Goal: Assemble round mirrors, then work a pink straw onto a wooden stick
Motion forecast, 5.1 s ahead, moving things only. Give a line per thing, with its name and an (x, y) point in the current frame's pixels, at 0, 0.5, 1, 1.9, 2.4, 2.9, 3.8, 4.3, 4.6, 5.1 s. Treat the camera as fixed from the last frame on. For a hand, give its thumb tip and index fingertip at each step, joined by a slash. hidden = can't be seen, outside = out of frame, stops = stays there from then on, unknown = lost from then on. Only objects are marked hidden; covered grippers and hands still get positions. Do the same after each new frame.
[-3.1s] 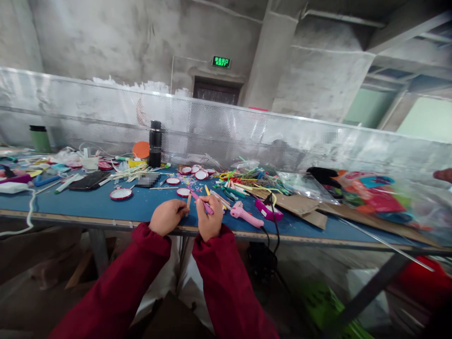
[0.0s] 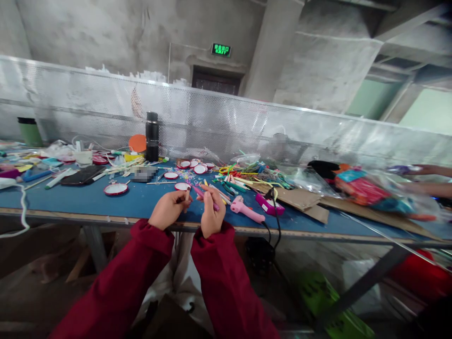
right hand: (208, 193)/(201, 188) (200, 195)/(202, 201) (195, 195)/(197, 201) stops

